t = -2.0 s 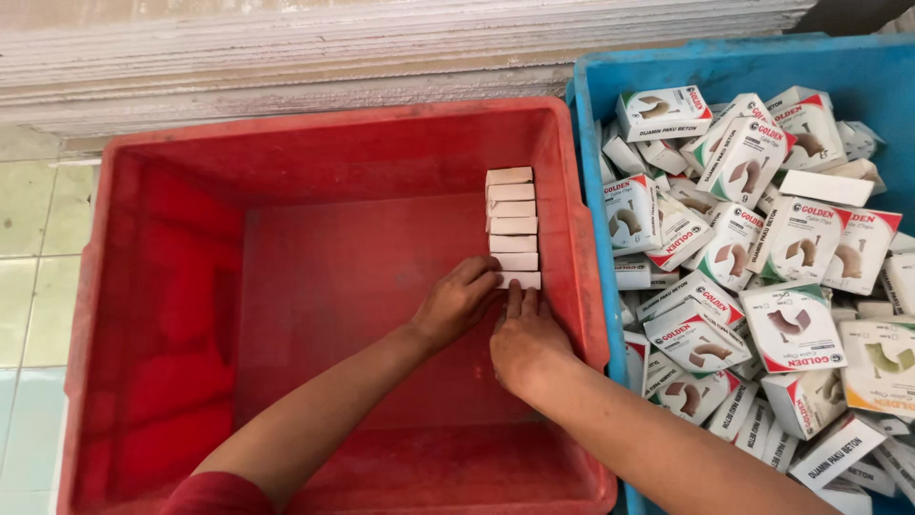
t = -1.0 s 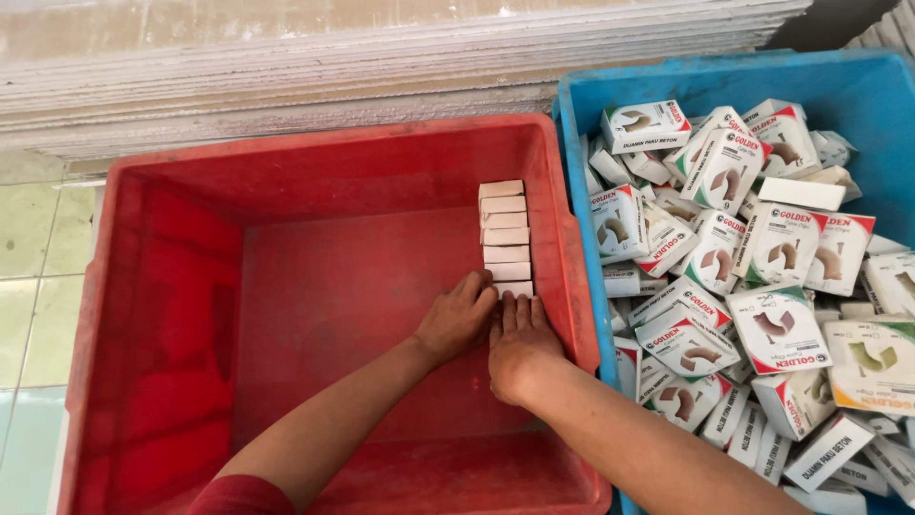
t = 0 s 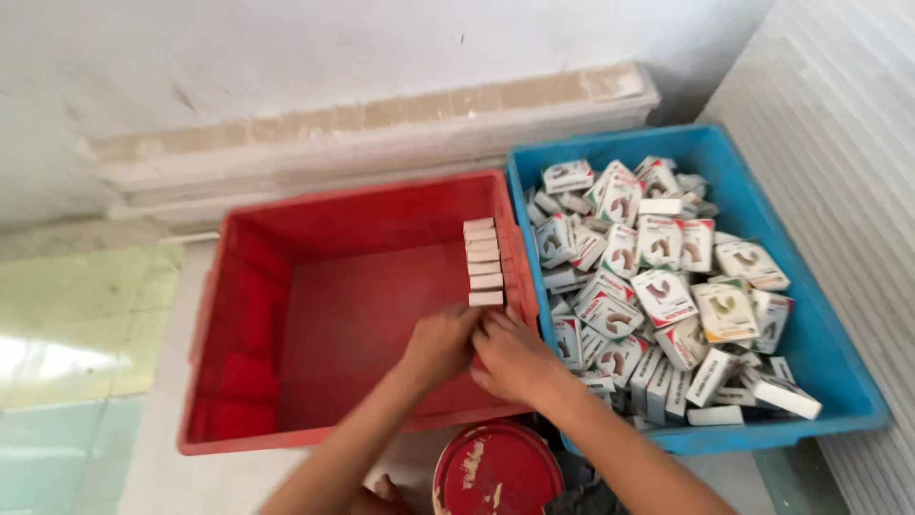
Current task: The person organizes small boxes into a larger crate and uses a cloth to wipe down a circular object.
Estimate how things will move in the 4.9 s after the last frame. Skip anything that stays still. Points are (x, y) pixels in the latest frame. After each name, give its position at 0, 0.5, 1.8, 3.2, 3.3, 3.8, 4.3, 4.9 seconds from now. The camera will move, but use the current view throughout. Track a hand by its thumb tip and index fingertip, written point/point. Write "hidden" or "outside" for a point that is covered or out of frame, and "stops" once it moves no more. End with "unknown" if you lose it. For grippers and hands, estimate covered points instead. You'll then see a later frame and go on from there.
small white Golden cable clip box: (610, 316) (610, 316) (610, 316) (617, 329) (622, 335) (591, 427) (527, 513) outside
left hand: (468, 341)/(478, 317) (499, 454)/(504, 416) (596, 381)/(599, 359) (613, 366)/(589, 303) (615, 375)/(598, 308) (583, 495)/(572, 391) outside/(504, 475) outside/(482, 501)
right hand: (467, 373)/(474, 337) (492, 487)/(487, 426) (593, 413)/(588, 355) (625, 364)/(628, 300) (631, 372)/(634, 303) (594, 473)/(604, 381) outside/(537, 466) outside/(514, 488)

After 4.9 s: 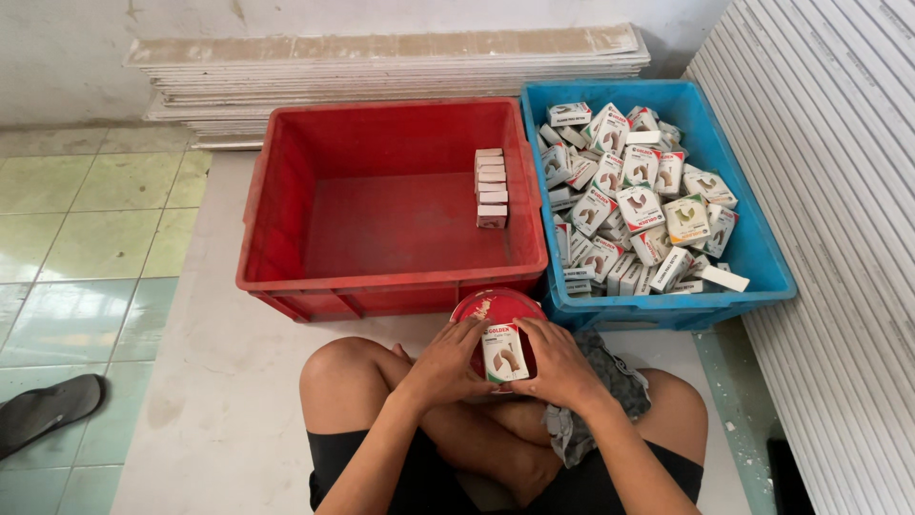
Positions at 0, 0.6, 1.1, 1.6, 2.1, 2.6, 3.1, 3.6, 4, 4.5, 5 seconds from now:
gray patterned cloth: (598, 396) (598, 396) (598, 396) (598, 396) (598, 396) (598, 396) (598, 396) (598, 396) (588, 399) (557, 364) (550, 362)
right hand: (513, 390)/(513, 319) (508, 389)/(513, 319) (507, 392)/(514, 321) (508, 390)/(513, 321) (509, 389)/(514, 320) (509, 392)/(514, 322) (509, 390)/(514, 321) (557, 371)/(566, 340) (555, 372)/(557, 359) (510, 371)/(510, 356) (511, 328)/(511, 321)

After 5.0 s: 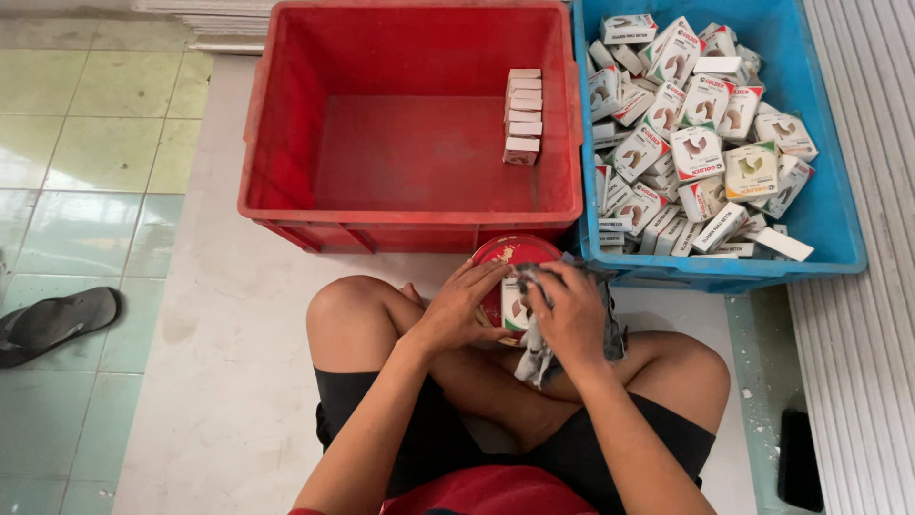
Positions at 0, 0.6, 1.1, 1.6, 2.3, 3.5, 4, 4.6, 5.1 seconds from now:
small white Golden cable clip box: (516, 303) (521, 294) (516, 301) (522, 298) (531, 286) (528, 297) (516, 301) (515, 300) (516, 282)
gray patterned cloth: (572, 320) (560, 327) (538, 329) (570, 363) (546, 367) (566, 342) (560, 354) (542, 334) (552, 331)
left hand: (509, 339)/(512, 268) (505, 340)/(507, 268) (510, 341)/(511, 268) (524, 335)/(520, 257) (530, 337)/(533, 256) (525, 337)/(528, 253) (516, 348)/(502, 265) (517, 341)/(506, 263) (506, 340)/(505, 266)
right hand: (534, 281)/(534, 273) (516, 326)/(514, 317) (528, 264)/(534, 258) (583, 278)/(573, 272) (538, 313)/(537, 299) (573, 267)/(568, 259) (532, 330)/(529, 320) (538, 270)/(541, 266) (507, 305)/(510, 301)

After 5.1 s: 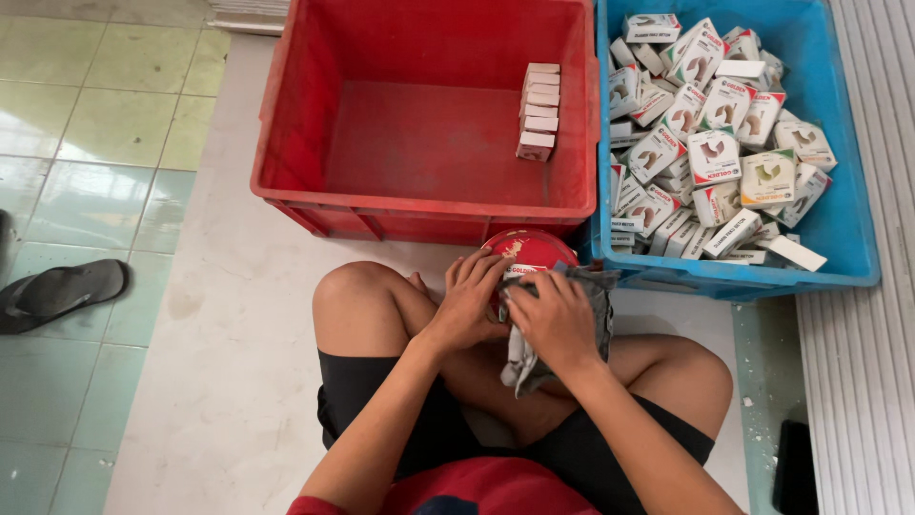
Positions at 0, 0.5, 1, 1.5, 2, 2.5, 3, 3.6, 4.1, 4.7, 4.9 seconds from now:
small white Golden cable clip box: (522, 278) (518, 284) (529, 282) (523, 288) (521, 279) (528, 286) (542, 266) (538, 266) (530, 279) (520, 288) (534, 277)
gray patterned cloth: (560, 325) (558, 332) (559, 351) (547, 336) (534, 343) (561, 330) (557, 333) (526, 339) (541, 327) (533, 336) (553, 328)
left hand: (508, 335)/(512, 261) (529, 331)/(517, 239) (520, 331)/(531, 251) (525, 330)/(522, 255) (518, 329)/(522, 255) (532, 325)/(544, 271) (533, 289)/(526, 275) (513, 297)/(516, 262) (525, 301)/(527, 270) (520, 300)/(524, 275) (521, 295)/(533, 278)
right hand: (512, 299)/(515, 296) (562, 263)/(557, 260) (538, 315)/(538, 303) (539, 273)/(539, 268) (526, 287)/(529, 281) (569, 264)/(568, 260) (570, 269)/(567, 267) (520, 292)/(525, 280) (557, 267)/(567, 263) (538, 286)/(543, 276) (579, 265)/(583, 262)

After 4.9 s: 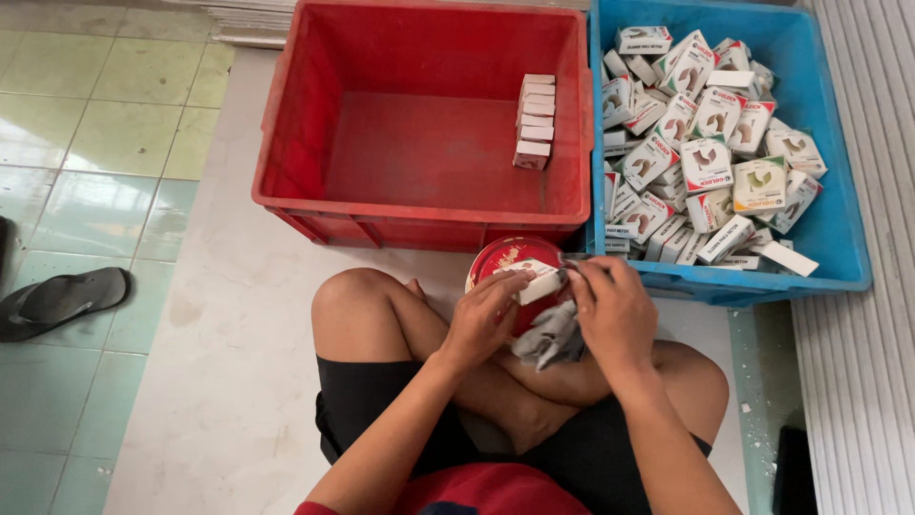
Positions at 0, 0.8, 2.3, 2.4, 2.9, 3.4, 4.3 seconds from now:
small white Golden cable clip box: (533, 282) (521, 278) (529, 280) (527, 280) (523, 285) (531, 274) (516, 267)
gray patterned cloth: (552, 332) (552, 340) (543, 335) (541, 338) (537, 332) (570, 337) (606, 356)
left hand: (520, 299)/(532, 283) (499, 279)/(485, 265) (519, 295)/(518, 275) (517, 295)/(516, 273) (519, 297)/(518, 277) (513, 287)/(508, 261) (500, 270)/(492, 246)
right hand: (577, 269)/(581, 267) (558, 282)/(566, 278) (558, 277)/(567, 269) (558, 278)/(566, 271) (541, 285)/(547, 275) (588, 278)/(587, 272) (642, 310)/(633, 288)

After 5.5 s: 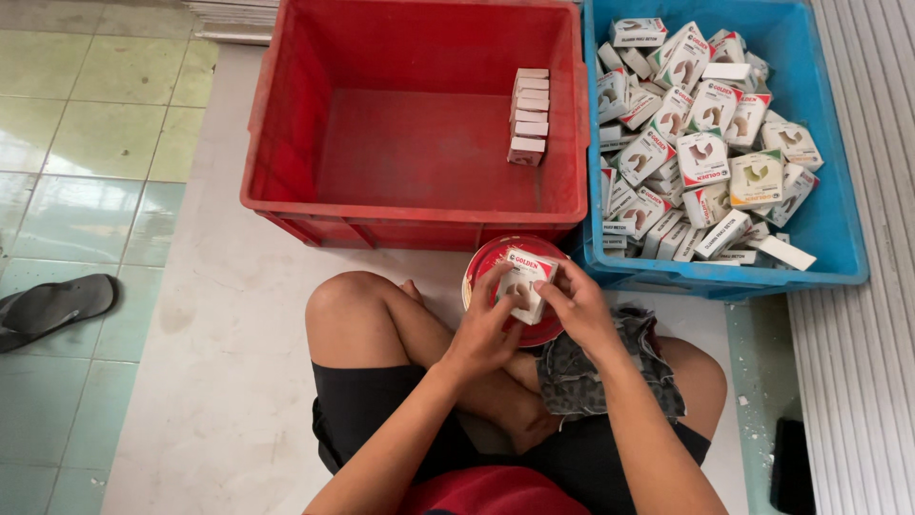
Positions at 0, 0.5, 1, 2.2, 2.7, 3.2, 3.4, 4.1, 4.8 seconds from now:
small white Golden cable clip box: (523, 282) (537, 277) (544, 275) (550, 271) (545, 268) (541, 268) (540, 269) (541, 273) (544, 276)
left hand: (519, 316)/(521, 307) (525, 282)/(529, 266) (529, 281)/(532, 270) (540, 265)/(539, 259) (541, 281)/(541, 253) (531, 263)/(537, 250) (527, 264)/(534, 253) (516, 279)/(539, 259) (509, 277)/(536, 262)
right hand: (534, 282)/(534, 259) (542, 290)/(533, 262) (535, 287)/(540, 239) (535, 283)/(555, 252) (542, 272)/(551, 265) (543, 275)/(551, 254) (541, 272)/(549, 258) (560, 272)/(564, 262) (579, 274)/(559, 259)

